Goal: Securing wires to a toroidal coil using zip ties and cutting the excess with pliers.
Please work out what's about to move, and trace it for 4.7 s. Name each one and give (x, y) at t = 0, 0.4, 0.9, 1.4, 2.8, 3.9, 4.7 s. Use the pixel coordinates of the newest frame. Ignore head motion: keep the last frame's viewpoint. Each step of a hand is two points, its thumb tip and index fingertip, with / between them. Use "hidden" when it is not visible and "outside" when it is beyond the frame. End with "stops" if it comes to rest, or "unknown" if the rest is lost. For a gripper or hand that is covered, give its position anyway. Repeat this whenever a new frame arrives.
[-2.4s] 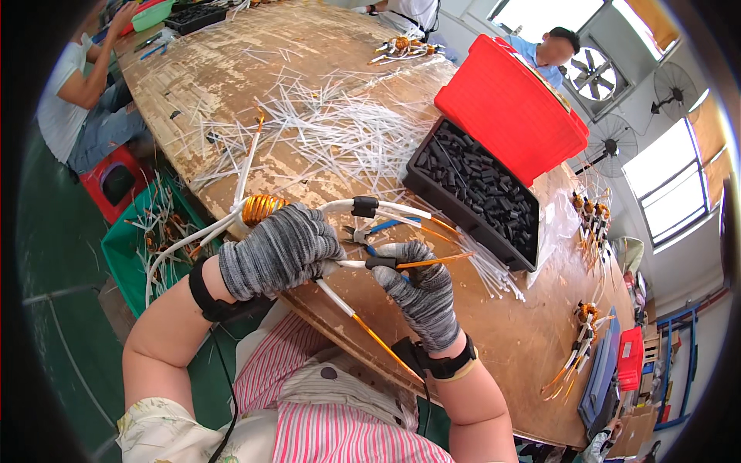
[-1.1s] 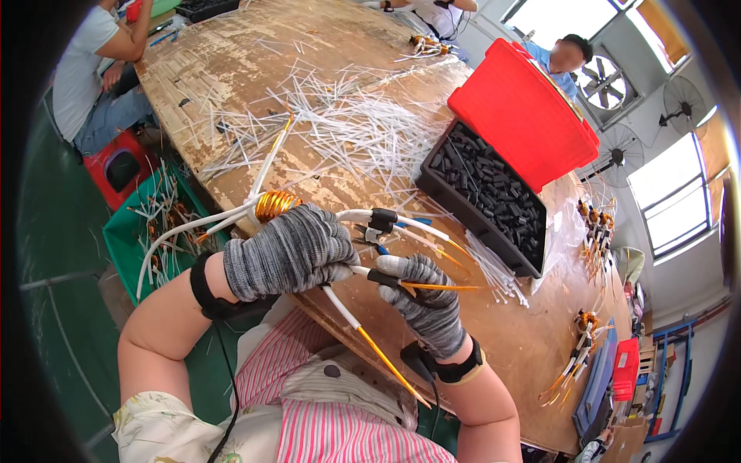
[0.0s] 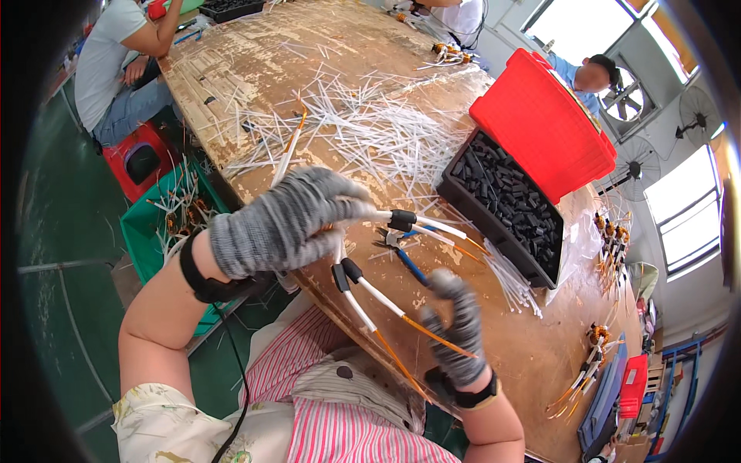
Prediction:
copper toroidal coil with white-sleeved wires: (299, 226) (303, 245) (335, 229) (386, 237) (374, 235) stops
bunch of white zip ties: (507, 277) (507, 277) (507, 277) (507, 277) (507, 277) (499, 269) (521, 302)
short black sleeve: (351, 270) (332, 293) (319, 298) (378, 293) (388, 307) stops
left hand: (328, 245)/(365, 220) (291, 258)/(331, 229) (345, 251)/(356, 246) (386, 252)/(384, 245) (379, 307)/(386, 314) (349, 275)/(355, 282) (344, 272)/(352, 279)
right hand: (428, 308)/(441, 281) (436, 279)/(440, 246) (386, 381)/(387, 374) (384, 352)/(381, 322) (394, 351)/(385, 351) (503, 286)/(511, 269) (512, 312)/(504, 305)

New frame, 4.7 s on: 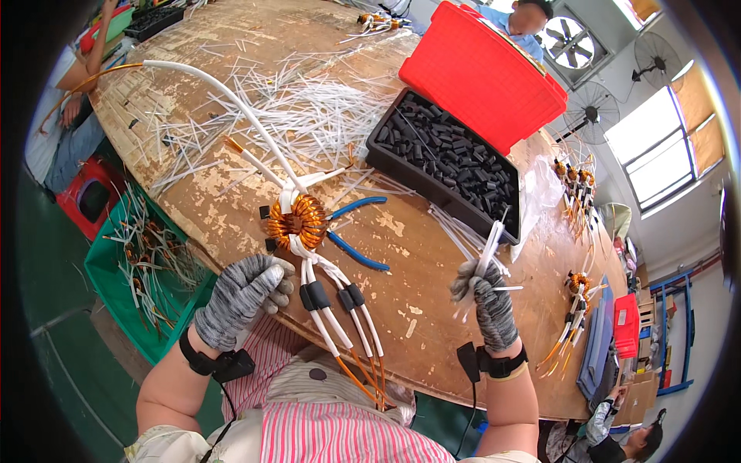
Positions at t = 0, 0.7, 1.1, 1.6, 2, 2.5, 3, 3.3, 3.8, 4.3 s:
bunch of white zip ties: (482, 266) (459, 282) (439, 300) (411, 307) (454, 294) (460, 292) (453, 283) (416, 267) (375, 251) (368, 248)
white zip tie: hidden hidden hidden (410, 279) (365, 214) (318, 241) (325, 260) (340, 250) (328, 276) (310, 282)
left hand: (275, 268)/(288, 273) (282, 283)/(291, 269) (394, 299)/(398, 258) (402, 304)/(395, 292) (271, 211)/(276, 198) (221, 241)/(235, 239) (236, 258)/(248, 256) (270, 261)/(286, 259) (310, 308)/(305, 284) (305, 299)/(299, 283)
right hand: (472, 279)/(462, 272) (446, 288)/(442, 277) (431, 308)/(421, 293) (403, 324)/(392, 305) (436, 302)/(426, 295) (452, 281)/(453, 264) (446, 275)/(436, 265) (374, 279)/(386, 228) (358, 252)/(346, 266) (332, 250)/(323, 239)

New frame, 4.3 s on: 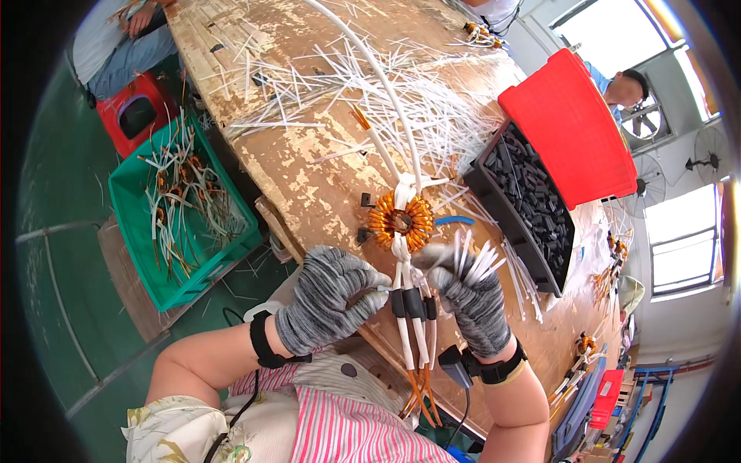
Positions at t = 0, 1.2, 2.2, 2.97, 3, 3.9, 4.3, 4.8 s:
bunch of white zip ties: (467, 272) (435, 264) (416, 310) (489, 328) (489, 329) (514, 309) (472, 310) (457, 310)
white zip tie: (395, 286) (398, 279) (401, 278) (380, 280) stops
white zip tie: hidden hidden hidden (458, 334) (459, 332) (442, 311) (416, 313) (399, 314)
left hand: (382, 300)/(383, 284) (391, 296)/(390, 282) (402, 281)/(408, 291) (425, 358)/(423, 332) (421, 353)/(419, 328) (389, 324)/(390, 310) stops
right hand: (439, 266)/(430, 251) (410, 284)/(403, 263) (393, 321)/(387, 304) (522, 305)/(475, 286) (519, 306)/(471, 287) (494, 299)/(472, 305) (457, 311)/(436, 305) (420, 318)/(416, 303)

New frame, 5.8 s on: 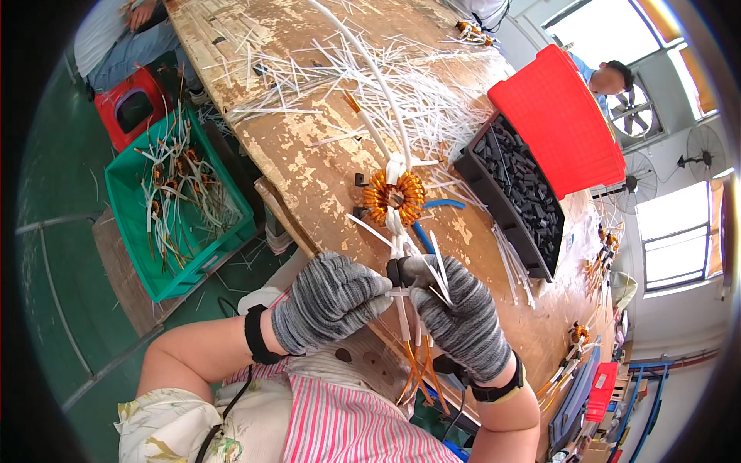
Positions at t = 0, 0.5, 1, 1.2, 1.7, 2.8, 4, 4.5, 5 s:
copper toroidal coil with white-sleeved wires: (395, 198) (396, 201) (391, 198) (400, 203) (417, 209) (390, 204) (389, 189) stops
bunch of white zip ties: (440, 284) (407, 315) (437, 308) (417, 323) (478, 318) (434, 297) (493, 303) (499, 307) (494, 287)
white zip tie: (398, 293) (377, 305) (386, 291) (399, 304) (383, 306) hidden hidden hidden hidden
white zip tie: hidden hidden hidden hidden hidden hidden hidden (459, 304) (428, 280)
short black sleeve: hidden hidden (405, 272) (408, 275) (418, 283) (375, 284) hidden hidden hidden
left hand: (385, 305)/(385, 290) (360, 325)/(360, 312) (364, 312)/(372, 307) (382, 309)/(390, 315) (395, 186)/(386, 192) (383, 234)/(383, 181) (399, 317)/(403, 297) (408, 319)/(411, 297) (394, 287)/(404, 268)
right hand: (407, 304)/(406, 278) (402, 311)/(396, 288) (414, 320)/(394, 320) (396, 326)/(385, 318) (465, 314)/(447, 306) (426, 297)/(395, 298) (521, 276)/(496, 266) (525, 284)/(487, 269) (489, 276)/(456, 268)

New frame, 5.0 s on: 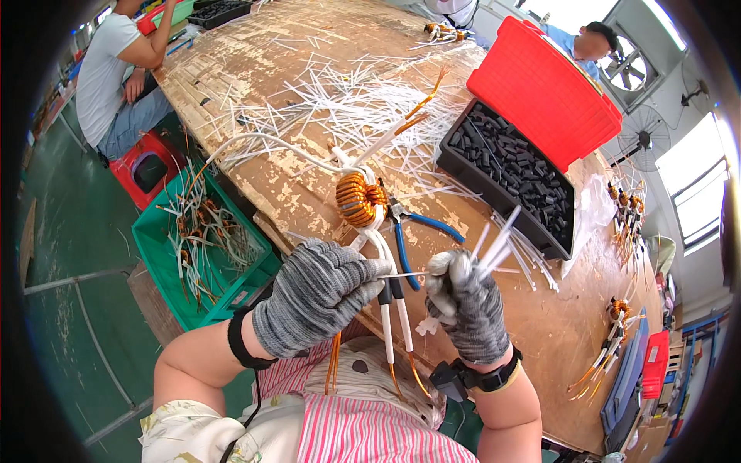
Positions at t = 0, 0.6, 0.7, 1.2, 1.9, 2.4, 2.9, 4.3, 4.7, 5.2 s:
bunch of white zip ties: (476, 272) (453, 267) (458, 267) (436, 263) (432, 254) (433, 259) (411, 296) (489, 304) (480, 309) (491, 303)
white zip tie: (404, 274) (404, 269) (406, 268) (383, 274) (390, 269) (374, 280) (390, 276) (386, 255) stops
white zip tie: hidden hidden hidden hidden hidden hidden hidden hidden (455, 318) (442, 309)
left hand: (373, 286)/(380, 267) (369, 287)/(366, 272) (369, 289)/(366, 273) (370, 288)/(368, 270) (381, 286)/(382, 268) (354, 294)/(355, 282) (382, 271)/(397, 273) (417, 353)/(408, 338) (418, 342)/(410, 328) (402, 323)/(404, 308)
right hand: (465, 261)/(436, 259) (429, 266)/(411, 264) (424, 272)/(414, 257) (403, 275)/(402, 267) (398, 276)/(395, 257) (401, 275)/(400, 256) (382, 307)/(380, 291) (516, 274)/(490, 260) (508, 281)/(480, 261) (490, 291)/(452, 281)

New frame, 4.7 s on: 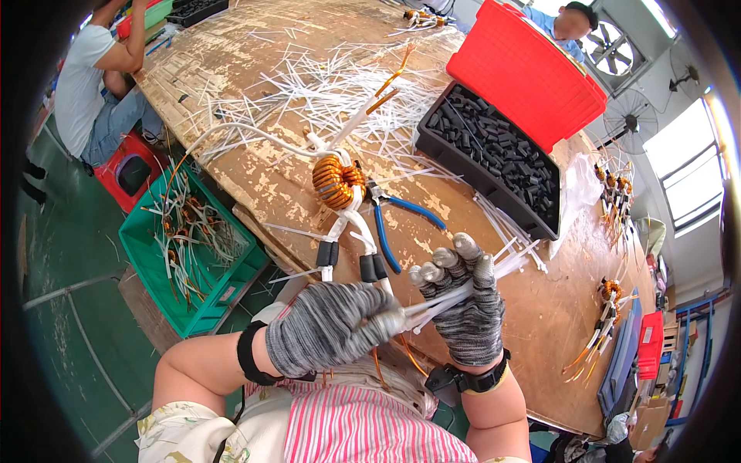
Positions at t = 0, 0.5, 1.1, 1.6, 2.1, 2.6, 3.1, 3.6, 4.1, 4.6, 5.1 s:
copper toroidal coil with white-sleeved wires: (338, 182) (338, 182) (338, 182) (338, 182) (338, 182) (338, 182) (338, 182) (338, 182) (328, 192) (335, 189) (317, 125)
bunch of white zip ties: (463, 291) (474, 284) (438, 268) (448, 281) (423, 279) (428, 276) (421, 269) (441, 279) (400, 311) (522, 228) (509, 234)
white zip tie: (438, 301) (424, 292) (390, 282) (381, 282) (374, 287) (377, 286) (374, 286) (361, 291) (370, 299) (365, 318) hidden
short black sleeve: (328, 253) (328, 253) (328, 253) (328, 253) (328, 253) (328, 253) (328, 253) (328, 253) (322, 257) (318, 260) (304, 188)
left hand: (399, 327)/(392, 313) (382, 308)/(384, 292) (361, 301)/(357, 285) (357, 301)/(357, 284) (358, 299)/(357, 283) (359, 299)/(361, 282) (366, 299)/(368, 283) (342, 312)/(344, 297) (376, 318)/(379, 307) (360, 310)/(365, 278) (360, 211)/(357, 187)
right hand: (491, 261)/(460, 241) (472, 271)/(432, 263) (422, 261)/(404, 275) (407, 280)/(402, 261) (399, 290)/(397, 282) (397, 290)/(400, 283) (383, 287)/(378, 263) (399, 288)/(401, 261) (386, 316)/(380, 303) (512, 233)/(518, 224) (395, 267)/(423, 206)

